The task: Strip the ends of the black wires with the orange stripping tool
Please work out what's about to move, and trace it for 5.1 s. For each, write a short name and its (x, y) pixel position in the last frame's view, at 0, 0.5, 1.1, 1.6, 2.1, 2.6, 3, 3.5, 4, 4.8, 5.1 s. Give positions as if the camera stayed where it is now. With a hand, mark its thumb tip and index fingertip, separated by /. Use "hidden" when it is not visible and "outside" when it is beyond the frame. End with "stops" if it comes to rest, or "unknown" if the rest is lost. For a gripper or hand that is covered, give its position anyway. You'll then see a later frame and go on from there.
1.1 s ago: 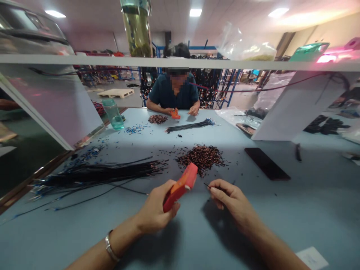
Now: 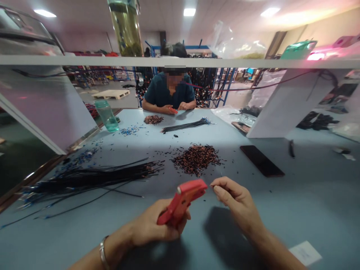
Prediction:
orange and red wire stripping tool: (180, 204) (179, 204) (181, 204) (182, 203) (181, 203) (182, 206) (182, 206) (181, 206) (183, 207) (165, 185) (183, 205)
single black wire: (211, 186) (207, 189) (207, 190) (207, 190) (206, 191) (207, 193) (207, 193) (207, 193) (208, 192) (205, 187) (205, 193)
left hand: (177, 241)/(187, 225) (169, 233)/(188, 227) (171, 231)/(189, 225) (174, 228)/(189, 226) (174, 231)/(189, 228) (179, 234)/(187, 232) (181, 232)/(182, 234) (182, 232)/(180, 235) (184, 231)/(177, 234) (174, 205)/(176, 197) (176, 216)/(179, 205)
right hand: (215, 187)/(211, 189) (212, 191)/(209, 194) (211, 192)/(209, 197) (210, 192)/(210, 198) (209, 192)/(208, 199) (210, 193)/(208, 199) (211, 193)/(207, 199) (211, 193)/(207, 199) (212, 193)/(208, 199) (210, 189)/(206, 191) (205, 192)/(204, 199)

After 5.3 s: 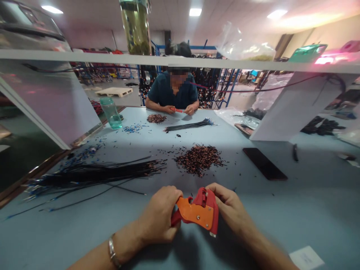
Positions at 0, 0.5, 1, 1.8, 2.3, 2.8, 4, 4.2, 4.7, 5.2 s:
orange and red wire stripping tool: (193, 212) (195, 213) (195, 213) (194, 211) (193, 211) (192, 209) (172, 187) (169, 183) stops
single black wire: hidden hidden hidden hidden hidden hidden (207, 188) (201, 204) (193, 205) (210, 192)
left hand: (176, 217)/(183, 203) (177, 217)/(184, 203) (174, 218)/(184, 202) (175, 213)/(182, 205) (173, 209)/(178, 210) (173, 211)/(177, 212) (170, 196)/(183, 199) (168, 192)/(181, 194) stops
right hand: (205, 192)/(203, 201) (196, 208)/(200, 215) (192, 211)/(195, 218) (192, 209)/(194, 214) (192, 213)/(197, 220) (191, 212)/(200, 218) (208, 187)/(207, 191) (201, 200)/(203, 207) (200, 205)/(199, 210) (219, 192)/(217, 198)

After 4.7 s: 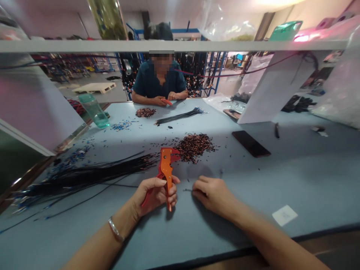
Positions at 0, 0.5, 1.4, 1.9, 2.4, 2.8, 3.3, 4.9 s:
orange and red wire stripping tool: (165, 173) (166, 173) (152, 166) (151, 167) (157, 167) (159, 170) (159, 168) (152, 169)
single black wire: (190, 191) (205, 176) (207, 169) (171, 220) (192, 204) (213, 188) (231, 176) (231, 167)
left hand: (165, 183)/(178, 182) (165, 183)/(178, 182) (156, 175)/(166, 170) (156, 175)/(165, 170) (160, 180)/(171, 174) (161, 184)/(172, 176) (161, 183)/(172, 176) (165, 186)/(165, 181)
right hand: (196, 189)/(195, 193) (212, 175)/(211, 180) (202, 173)/(201, 175) (178, 215)/(174, 215) (224, 248)/(217, 245) (193, 162)/(195, 169) (195, 186)/(196, 188) (225, 180)/(231, 142)

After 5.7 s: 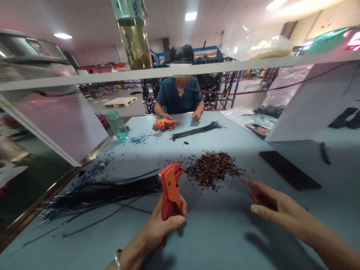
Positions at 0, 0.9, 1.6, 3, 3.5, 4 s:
orange and red wire stripping tool: (172, 195) (179, 200) (179, 202) (192, 212) (184, 210) (178, 203)
single black wire: (251, 191) (216, 207) (232, 186) (221, 204) (216, 202) (222, 200)
left hand: (184, 218)/(183, 212) (187, 227)/(197, 197) (187, 230)/(199, 201) (192, 224)/(190, 195) (192, 224)/(194, 211) (190, 220)/(192, 193)
right hand: (249, 202)/(240, 179) (227, 211)/(216, 212) (234, 191)/(231, 190) (228, 209)/(221, 206) (225, 205)/(219, 207) (231, 204)/(226, 204)

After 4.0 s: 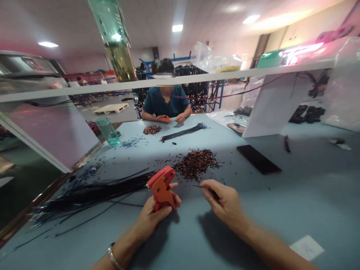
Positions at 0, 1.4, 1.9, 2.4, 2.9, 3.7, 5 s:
orange and red wire stripping tool: (162, 193) (177, 208) (179, 210) stops
single black wire: (199, 187) (202, 190) (202, 192) stops
left hand: (172, 205)/(175, 185) (180, 229)/(195, 215) (180, 230)/(197, 220) (180, 232)/(198, 222) (182, 235)/(197, 225) (187, 235)/(185, 238) (186, 234)/(182, 238)
right hand: (206, 189)/(202, 190) (209, 192)/(206, 196) (209, 192)/(203, 195) (208, 193)/(203, 197) (211, 193)/(202, 192) (212, 193)/(204, 194) (215, 191)/(206, 196)

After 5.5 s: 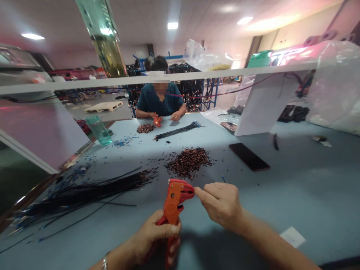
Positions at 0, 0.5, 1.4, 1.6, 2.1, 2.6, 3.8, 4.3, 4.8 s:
orange and red wire stripping tool: (173, 210) (173, 211) (160, 198) (157, 196) (184, 218) (185, 219) (186, 217) (186, 217) (179, 204)
left hand: (179, 230)/(174, 234) (180, 231)/(174, 238) (170, 217)/(173, 210) (170, 210)/(170, 206) (172, 222)/(176, 208) (173, 221)/(177, 208) (168, 224)/(173, 217) (169, 223)/(172, 221) (170, 216)/(167, 218)
right hand: (203, 192)/(196, 193) (202, 196)/(194, 195) (199, 189)/(194, 191) (194, 193)/(191, 199) (186, 210)/(191, 213) (185, 211)/(191, 218) (183, 217)/(188, 219) (182, 219)/(188, 220) (187, 203)/(192, 211)

